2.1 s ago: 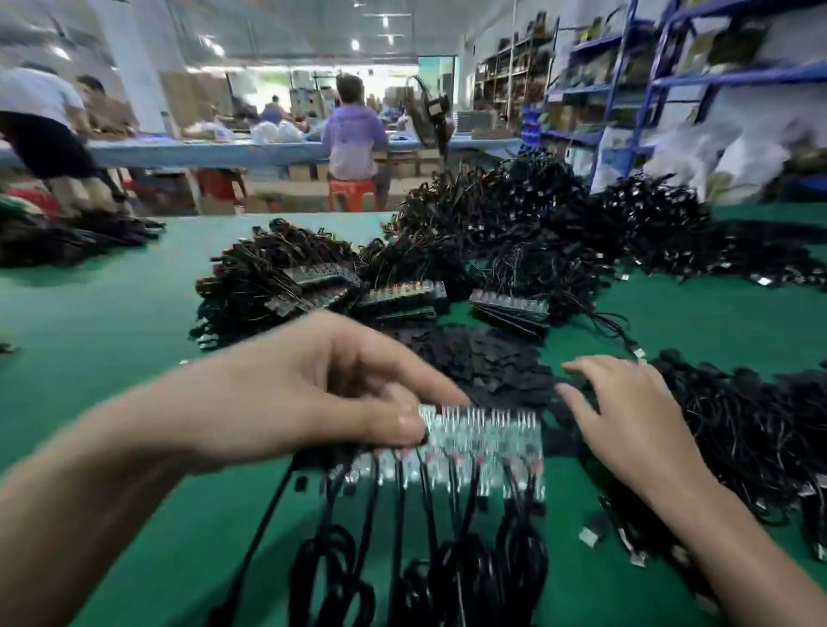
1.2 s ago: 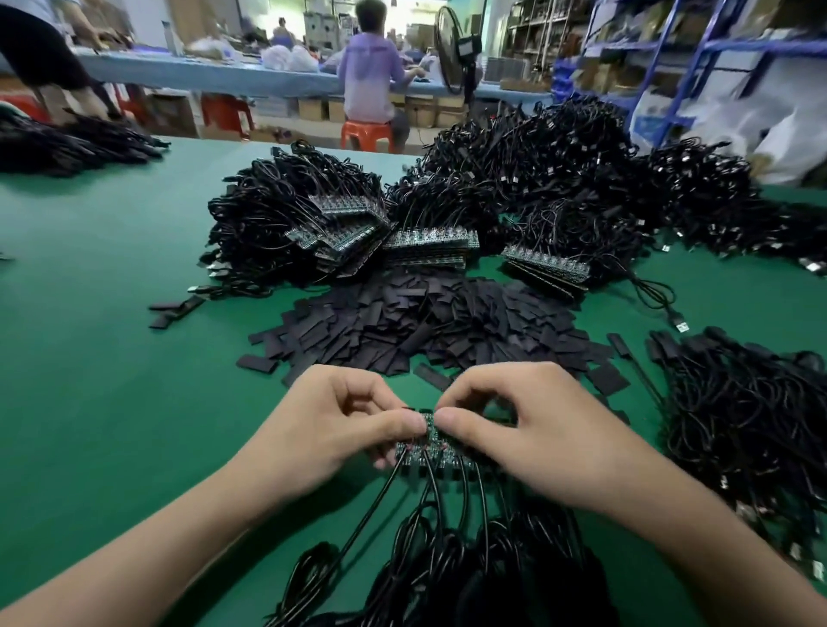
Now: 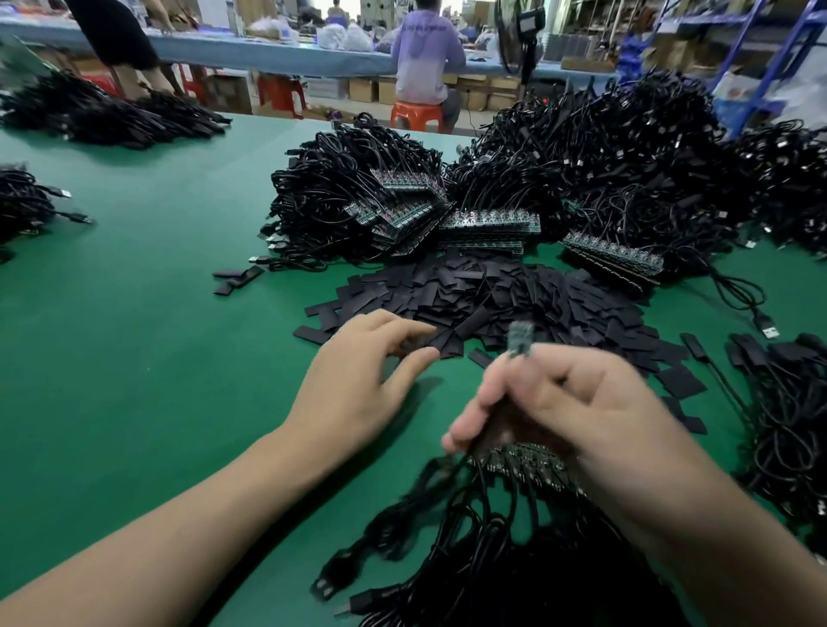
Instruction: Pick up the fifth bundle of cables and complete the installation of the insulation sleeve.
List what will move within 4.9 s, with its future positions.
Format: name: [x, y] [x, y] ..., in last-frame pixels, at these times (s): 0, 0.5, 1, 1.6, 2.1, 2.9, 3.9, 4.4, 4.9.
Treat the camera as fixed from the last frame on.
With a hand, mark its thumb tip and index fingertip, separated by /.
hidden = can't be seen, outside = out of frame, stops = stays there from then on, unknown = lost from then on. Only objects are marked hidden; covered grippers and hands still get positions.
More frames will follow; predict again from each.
black USB cable with small circuit board: [519, 344] [562, 382] [535, 373] [526, 375] [512, 404] [511, 405] [512, 403] [520, 426] [514, 406]
flat black insulation sleeve: hidden [411, 383] [471, 365] [480, 387] [478, 401] [474, 398] [473, 398] [485, 418] [472, 398]
left hand: [435, 348]/[433, 336] [428, 355]/[410, 343] [448, 374]/[447, 373] [485, 399]/[476, 373] [483, 409]/[478, 385] [479, 409]/[478, 387] [482, 404]/[489, 379] [489, 421]/[497, 399] [486, 404]/[491, 383]
right hand: [503, 361]/[481, 406] [562, 383]/[539, 422] [522, 376]/[525, 399] [533, 374]/[513, 401] [509, 389]/[506, 437] [515, 402]/[520, 450] [520, 407]/[521, 437] [520, 424]/[512, 454] [519, 410]/[516, 439]

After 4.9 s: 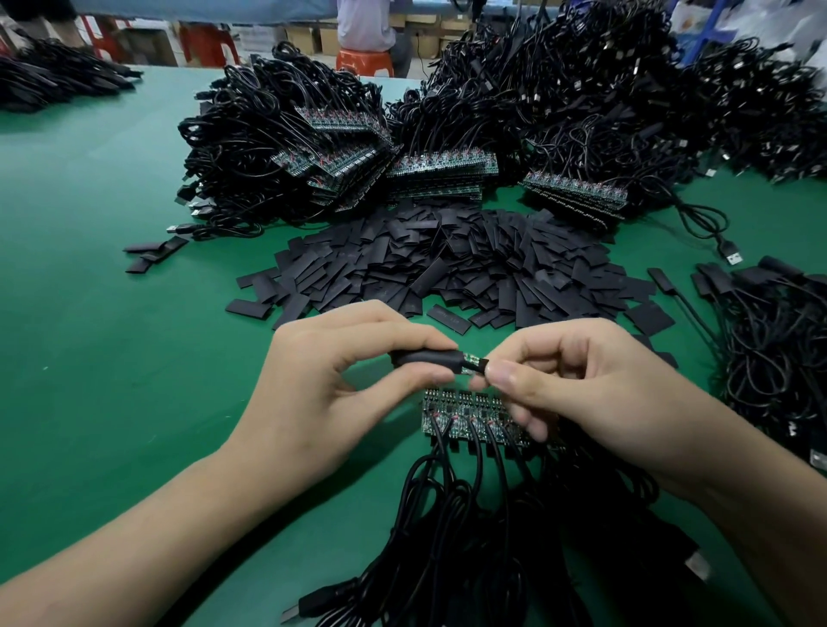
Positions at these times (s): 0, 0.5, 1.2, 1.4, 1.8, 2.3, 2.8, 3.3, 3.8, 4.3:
circuit board strip with black cables: [488, 421] [488, 421] [488, 421] [488, 421] [488, 421] [502, 425] [493, 402] [507, 433] [508, 445] [508, 445]
black USB cable with small circuit board: [476, 365] [480, 365] [464, 366] [460, 352] [456, 351] [765, 209] hidden hidden hidden hidden
flat black insulation sleeve: [429, 361] [433, 364] [431, 357] [432, 331] [434, 323] [737, 201] hidden hidden hidden hidden
black USB cable with small circuit board: hidden hidden hidden hidden hidden [439, 414] [447, 382] [442, 382] [487, 358] [607, 237]
left hand: [445, 366]/[449, 341] [449, 366]/[455, 338] [447, 361]/[444, 326] [441, 346]/[428, 287] [448, 350]/[427, 271] [463, 409]/[434, 396] [450, 393]/[455, 381] [450, 393]/[454, 373] [396, 317]/[397, 305] [378, 329]/[364, 317]
right hand: [481, 370]/[481, 402] [492, 369]/[490, 404] [470, 371]/[463, 390] [473, 365]/[452, 363] [464, 365]/[447, 360] [773, 222]/[750, 243] [453, 377]/[473, 402] [458, 399]/[459, 420] [471, 382]/[443, 420] [626, 254]/[577, 303]

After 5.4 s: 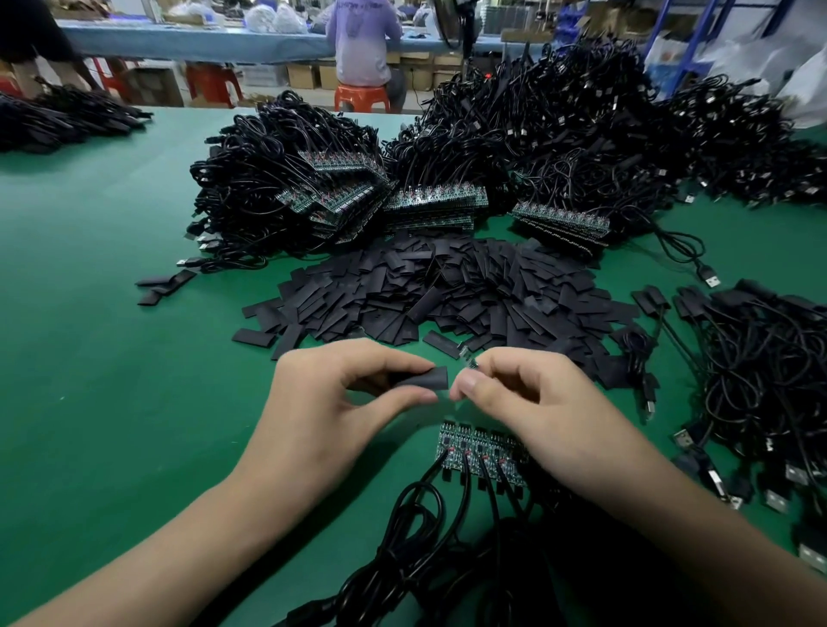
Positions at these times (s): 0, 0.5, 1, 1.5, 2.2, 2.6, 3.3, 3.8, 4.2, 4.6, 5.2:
black USB cable with small circuit board: [469, 361] [460, 390] [461, 427] [465, 417] [463, 408] [458, 392] [449, 379] [446, 387] [583, 283] hidden hidden
flat black insulation sleeve: [421, 380] [420, 381] [427, 421] [435, 410] [431, 404] [422, 390] [425, 350] [426, 358] [557, 265] hidden hidden
left hand: [435, 397]/[436, 366] [428, 394]/[434, 368] [430, 485]/[430, 433] [438, 416]/[442, 391] [445, 412]/[447, 386] [434, 396]/[438, 371] [445, 379]/[422, 311] [438, 387]/[427, 321] [436, 370]/[414, 295] [431, 375]/[425, 321] [449, 415]/[449, 390]
right hand: [460, 375]/[462, 407] [464, 388]/[472, 439] [466, 418]/[490, 462] [465, 399]/[475, 450] [459, 407]/[461, 440] [460, 396]/[461, 412] [462, 391]/[453, 388] [459, 395]/[456, 395] [580, 296]/[577, 309] [629, 330]/[686, 344] [748, 330]/[740, 350]

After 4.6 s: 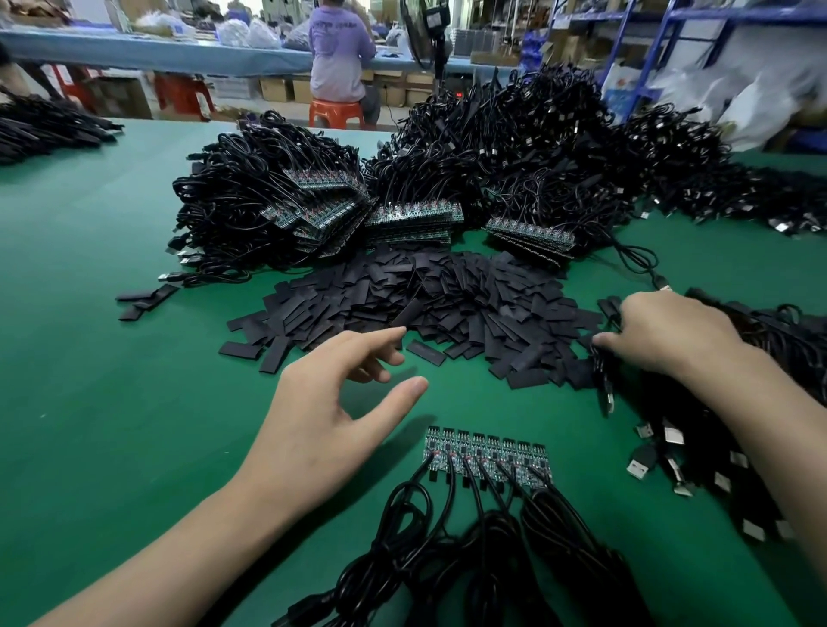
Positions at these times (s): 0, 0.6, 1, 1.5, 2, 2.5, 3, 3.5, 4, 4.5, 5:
circuit board strip with black cables: [487, 459] [487, 459] [493, 462] [469, 462] [459, 433] [457, 440] [450, 452] [458, 460] stops
black USB cable with small circuit board: [433, 449] [433, 449] [440, 452] [432, 447] [419, 411] [415, 418] [391, 378] [490, 300] [465, 348] [446, 363] [442, 373]
flat black insulation sleeve: hidden hidden hidden hidden hidden hidden hidden hidden [301, 339] [414, 390] [400, 379]
left hand: [418, 378]/[410, 329] [435, 415]/[434, 394] [454, 460]/[436, 442] [439, 469]/[412, 471] [419, 389]/[414, 405] [422, 411]/[406, 442] [400, 366]/[393, 394] [324, 337]/[304, 322] [314, 344]/[325, 326] [436, 415]/[431, 375] [411, 389]/[414, 365]
right hand: [594, 335]/[644, 346] [695, 332]/[689, 350] [570, 296]/[582, 279] [434, 436]/[456, 430] [433, 411]/[447, 429] [428, 418]/[435, 435] [422, 418]/[419, 419] [481, 320]/[462, 364] [472, 351]/[471, 396] [439, 380]/[440, 399] [458, 373]/[468, 416]

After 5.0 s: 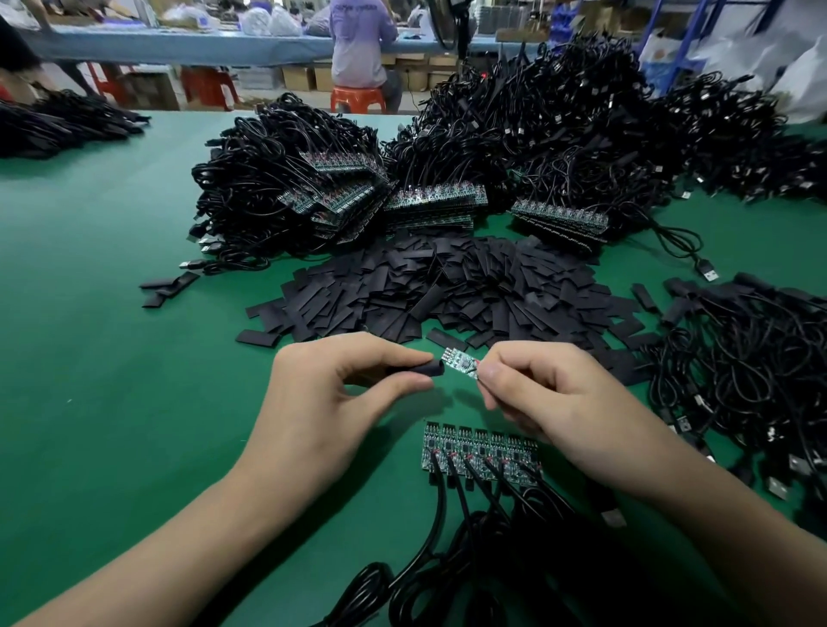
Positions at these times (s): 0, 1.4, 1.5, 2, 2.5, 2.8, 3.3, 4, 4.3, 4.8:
black USB cable with small circuit board: [464, 365] [468, 392] [469, 395] [467, 392] [463, 387] [455, 389] [544, 304] hidden hidden hidden
flat black insulation sleeve: [419, 370] [433, 391] [434, 393] [431, 387] [439, 365] [434, 364] [532, 302] hidden hidden hidden
black USB cable with small circuit board: hidden hidden hidden hidden hidden hidden [432, 449] [446, 420] [445, 416] [419, 366]
left hand: [430, 380]/[433, 355] [442, 396]/[445, 370] [442, 397]/[448, 372] [438, 392]/[444, 368] [444, 385]/[436, 332] [447, 394]/[438, 329] [444, 385]/[439, 346] [457, 442]/[443, 418] [442, 427]/[442, 429] [425, 372]/[415, 375]
right hand: [480, 364]/[491, 410] [475, 388]/[477, 428] [473, 391]/[477, 430] [468, 390]/[462, 422] [470, 381]/[460, 408] [463, 390]/[454, 407] [539, 320]/[536, 316] [452, 416]/[468, 440] [450, 416]/[460, 439] [429, 411]/[424, 395]

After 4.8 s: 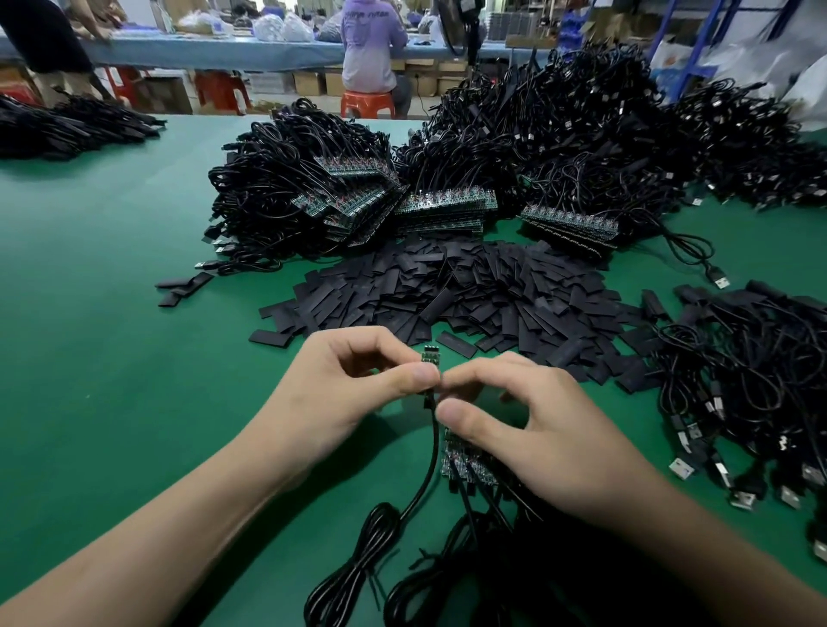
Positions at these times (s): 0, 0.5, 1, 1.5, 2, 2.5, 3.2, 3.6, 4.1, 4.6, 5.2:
black USB cable with small circuit board: [430, 367] [596, 258] [495, 346] [465, 364] [470, 374] [466, 389] [470, 412] [466, 397] [462, 384] [465, 399] [460, 369]
flat black insulation sleeve: hidden hidden [347, 339] [450, 394] [426, 368] [430, 382] [438, 408] [432, 392] [426, 382] [432, 395] [432, 343]
left hand: [436, 374]/[426, 377] [273, 346]/[278, 306] [343, 346]/[344, 333] [465, 425]/[460, 381] [430, 381]/[435, 358] [429, 394]/[441, 372] [446, 419]/[452, 393] [445, 402]/[448, 379] [448, 392]/[447, 371] [454, 405]/[457, 388] [445, 376]/[424, 318]
right hand: [440, 412]/[434, 396] [600, 272]/[580, 301] [507, 343]/[495, 377] [469, 371]/[462, 397] [487, 366]/[493, 411] [481, 385]/[493, 423] [471, 403]/[484, 438] [475, 392]/[489, 414] [473, 397]/[480, 401] [465, 403]/[474, 410] [468, 385]/[457, 384]

